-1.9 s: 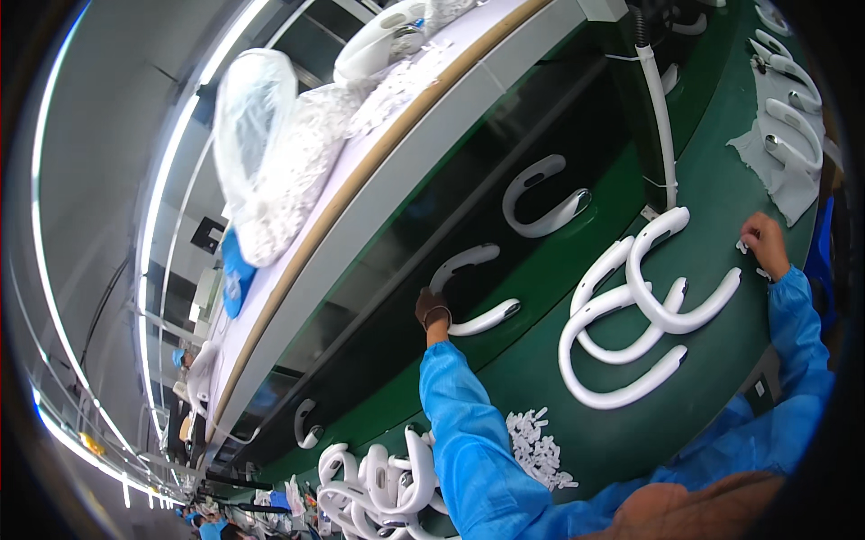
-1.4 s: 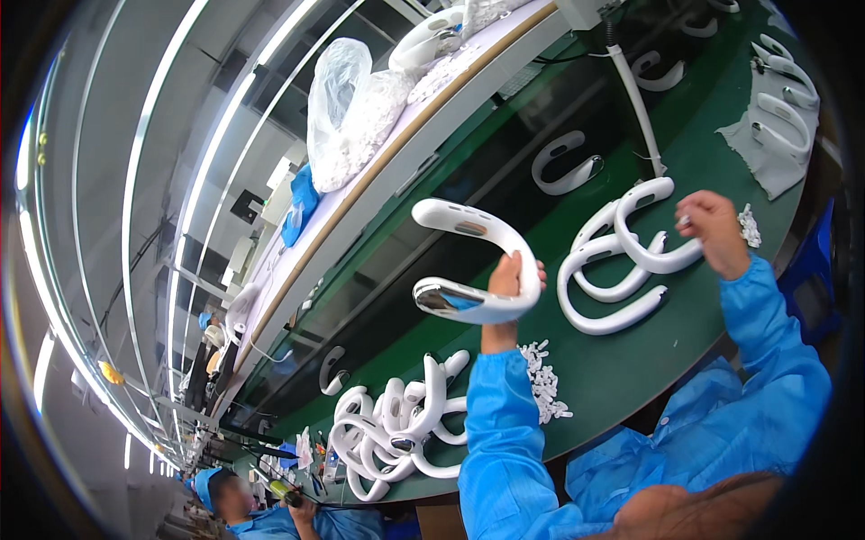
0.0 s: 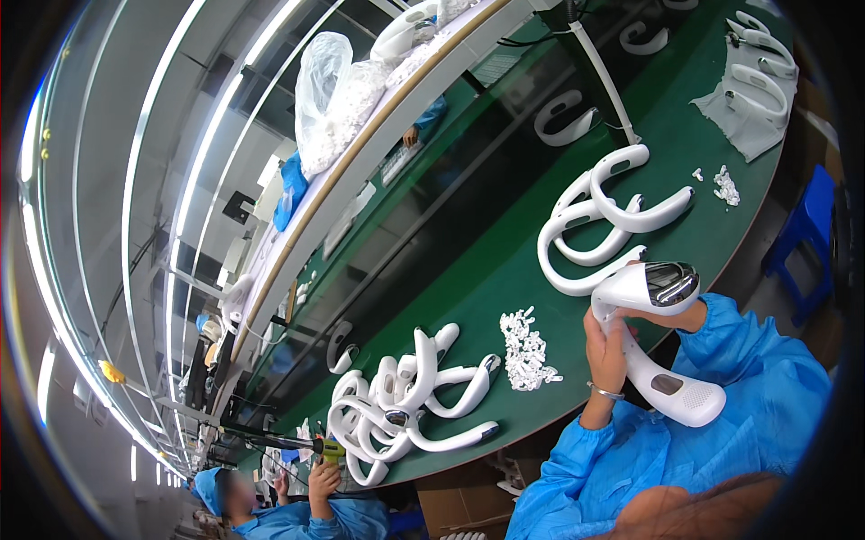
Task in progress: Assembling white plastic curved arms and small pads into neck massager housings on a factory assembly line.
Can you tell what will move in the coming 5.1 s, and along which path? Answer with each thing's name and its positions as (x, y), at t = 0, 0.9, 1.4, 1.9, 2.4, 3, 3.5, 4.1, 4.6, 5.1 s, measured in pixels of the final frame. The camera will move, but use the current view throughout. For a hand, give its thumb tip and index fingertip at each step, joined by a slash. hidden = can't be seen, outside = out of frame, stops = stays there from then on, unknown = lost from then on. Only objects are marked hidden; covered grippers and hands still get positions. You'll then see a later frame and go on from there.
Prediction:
white U-shaped neck massager: (611, 317) (555, 329) (461, 379) (514, 366) (567, 352) (615, 194) (540, 89) (537, 128) stops
white U-shaped neck massager: (334, 355) (334, 355) (334, 355) (334, 355) (334, 355) (334, 355) (334, 355) (334, 355) (381, 300) (432, 195)
left hand: (619, 322)/(607, 304) (588, 357)/(594, 349) (545, 384)/(538, 370) (573, 359)/(573, 344) (581, 355)/(572, 339) (569, 292)/(572, 287) (525, 229)/(531, 233) (487, 213)/(491, 225) (387, 328)/(384, 335) (441, 247)/(450, 248)
right hand: (624, 319)/(620, 297) (577, 324)/(565, 316) (547, 315)/(545, 314) (568, 350)/(563, 352) (584, 352)/(570, 329) (609, 296)/(601, 291) (705, 179)/(701, 168) (718, 188)/(716, 185) (718, 179)/(711, 169) (679, 170)/(674, 166)

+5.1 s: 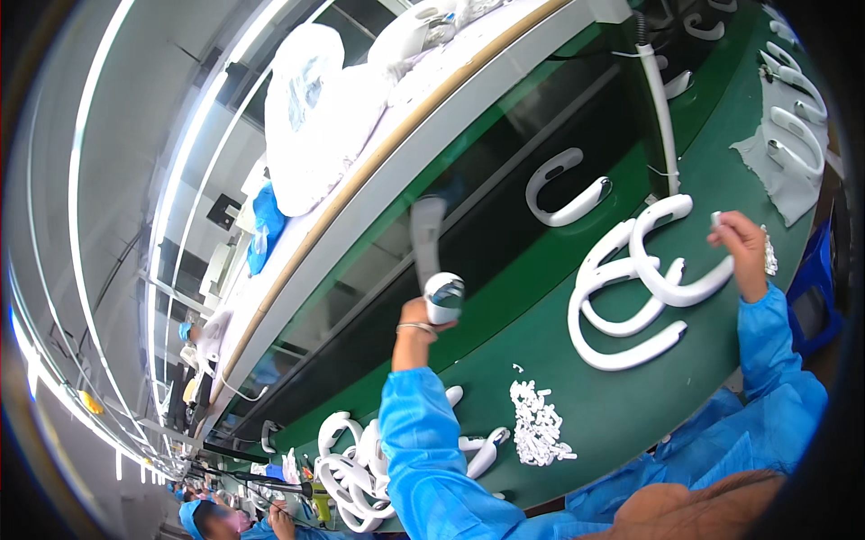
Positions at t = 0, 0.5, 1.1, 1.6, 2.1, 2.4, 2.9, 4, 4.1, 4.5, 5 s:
white U-shaped neck massager: (435, 281) (597, 363) (604, 397) (627, 369) (621, 369) (621, 368) (625, 392) (601, 377) (601, 377) (611, 391) (615, 397)
small white pad: (716, 219) (633, 387) hidden hidden (625, 399) (627, 400) hidden (626, 391) (626, 391) hidden hidden
left hand: (433, 297)/(443, 297) (624, 396)/(613, 365) (626, 406)/(628, 390) (642, 408)/(620, 384) (634, 415)/(615, 393) (638, 413)/(615, 389) (636, 409)/(621, 387) (624, 402)/(621, 384) (622, 402)/(620, 384) (625, 399)/(618, 386) (627, 406)/(607, 387)
right hand: (722, 232)/(717, 226) (647, 387)/(642, 387) (635, 407)/(628, 407) (655, 396)/(633, 374) (640, 400)/(610, 383) (647, 403)/(614, 382) (623, 427)/(616, 396) (638, 393)/(621, 388) (638, 395)/(622, 393) (621, 391)/(619, 385) (617, 398)/(615, 392)

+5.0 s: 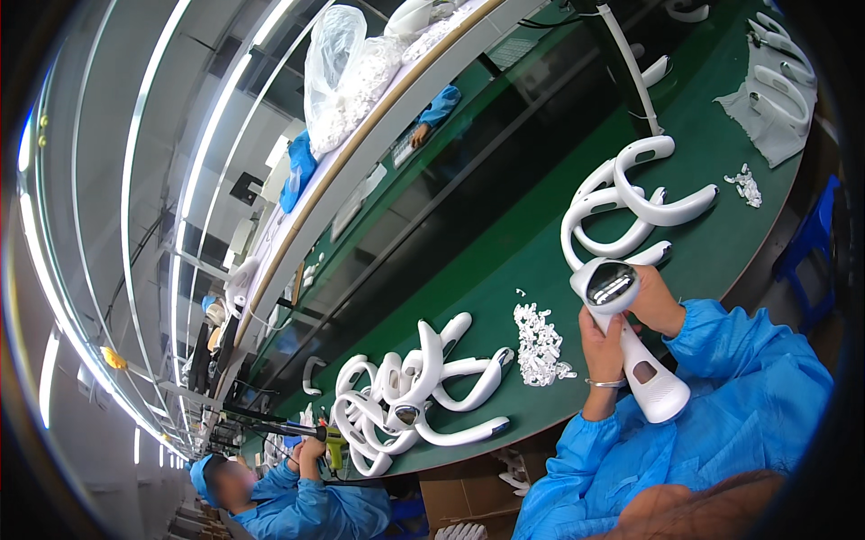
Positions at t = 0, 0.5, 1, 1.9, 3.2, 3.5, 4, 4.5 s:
white U-shaped neck massager: (615, 324) (617, 304) (514, 368) (499, 401) (557, 390) (566, 365) (495, 220) (583, 148)
left hand: (621, 318)/(602, 300) (607, 316)/(607, 310) (550, 366)/(559, 359) (579, 354)/(568, 337) (583, 360)/(577, 343) (583, 335)/(582, 332) (484, 239)/(482, 238) (580, 231)/(566, 233)
right hand: (608, 302)/(606, 296) (616, 306)/(606, 284) (534, 294)/(521, 289) (576, 350)/(567, 342) (585, 359)/(572, 342) (584, 331)/(576, 326) (725, 286)/(717, 283) (739, 190)/(734, 185)

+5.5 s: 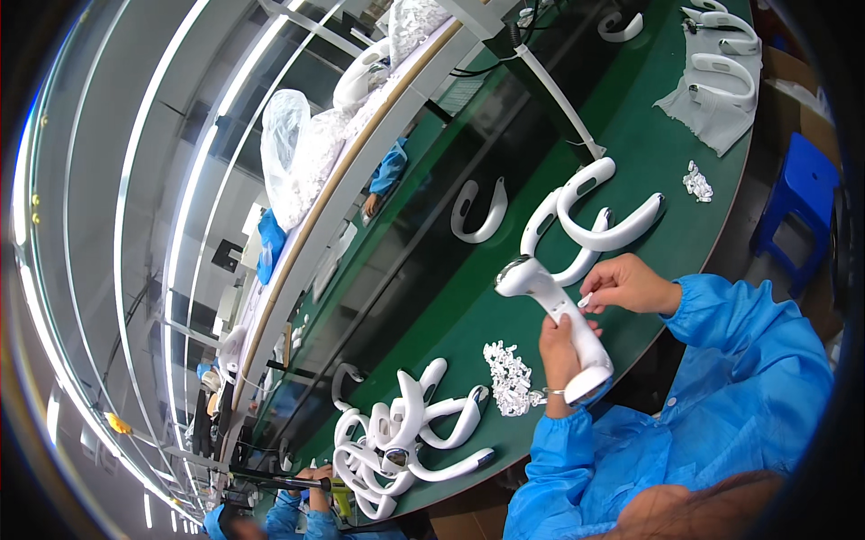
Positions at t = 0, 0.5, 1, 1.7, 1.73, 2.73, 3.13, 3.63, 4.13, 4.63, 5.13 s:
white U-shaped neck massager: (565, 313) (585, 329) (590, 341) (587, 332) (587, 332) (578, 327) (575, 314) (453, 259) (505, 203) stops
white U-shaped neck massager: (573, 229) (573, 229) (573, 229) (573, 229) (573, 229) (573, 229) (573, 229) (573, 229) (573, 209) (587, 243) (582, 295)
small white pad: (585, 300) (591, 314) (596, 319) hidden hidden hidden hidden hidden hidden hidden hidden
left hand: (564, 319)/(573, 308) (593, 325)/(590, 308) (591, 327)/(593, 314) (587, 323)/(594, 312) (588, 323)/(595, 311) (590, 321)/(603, 315) (584, 312)/(601, 309) (459, 255)/(462, 264) (567, 215)/(557, 236) (572, 245)/(578, 240) (571, 278)/(588, 276)
right hand: (595, 304)/(586, 300) (602, 322)/(591, 309) (608, 319)/(602, 319) (601, 318)/(596, 314) (601, 318)/(597, 313) (599, 315)/(590, 307) (601, 307)/(587, 296) (703, 179)/(701, 169) (694, 175)/(690, 171) (685, 173)/(686, 172) (678, 166)/(678, 164)

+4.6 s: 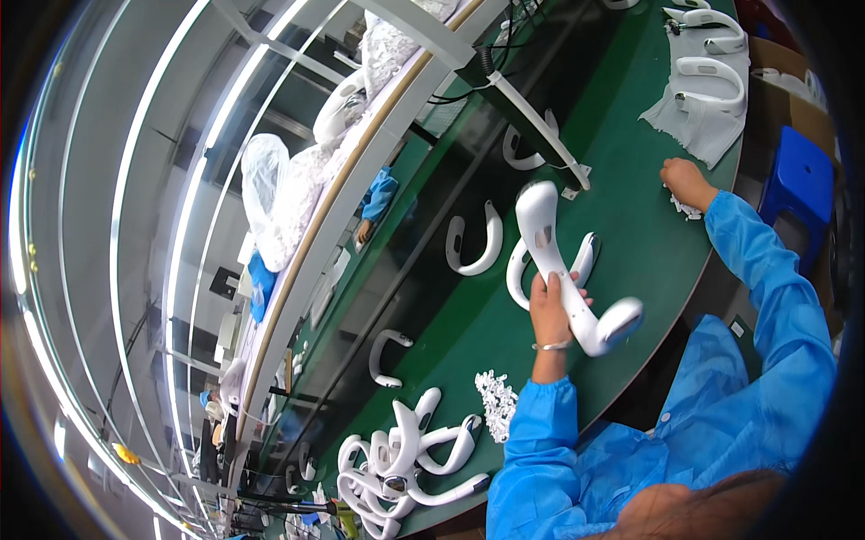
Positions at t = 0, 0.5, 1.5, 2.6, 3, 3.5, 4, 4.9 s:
white U-shaped neck massager: (562, 286) (556, 343) (581, 367) (575, 377) (582, 377) (578, 376) (579, 379) (588, 377)
small white pad: hidden (656, 179) (582, 330) hidden hidden (587, 342) stops
left hand: (554, 277)/(560, 271) (555, 311)/(572, 307) (594, 336)/(587, 324) (589, 345)/(590, 328) (588, 347)/(589, 328) (588, 349)/(591, 328) (578, 351)/(589, 329) (590, 349)/(601, 329)
right hand: (671, 186)/(672, 185) (663, 180)/(663, 178) (598, 334)/(594, 330) (604, 344)/(599, 338) (602, 346)/(595, 323) (600, 346)/(598, 333) (599, 350)/(599, 337) (610, 346)/(604, 342)

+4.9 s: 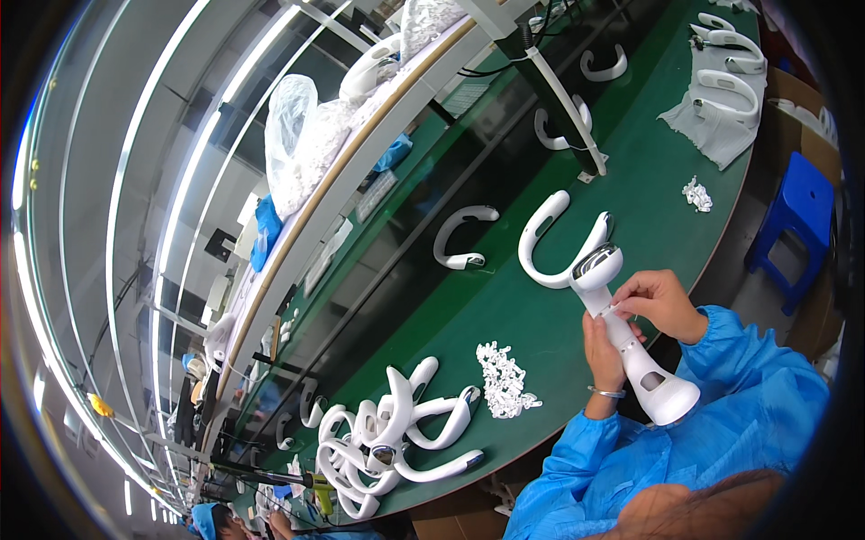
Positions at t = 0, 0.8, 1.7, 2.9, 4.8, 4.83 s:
white U-shaped neck massager: (615, 328) (631, 340) (631, 333) (486, 388) (565, 324) (567, 323)
left hand: (603, 321)/(613, 303) (615, 328)/(614, 310) (615, 318)/(625, 308) (505, 398)/(495, 386) (558, 330)/(546, 318) (559, 330)/(545, 317)
right hand: (625, 316)/(620, 310) (627, 320)/(626, 312) (631, 315)/(614, 295) (517, 356)/(516, 354) (541, 320)/(536, 295) (541, 321)/(536, 297)

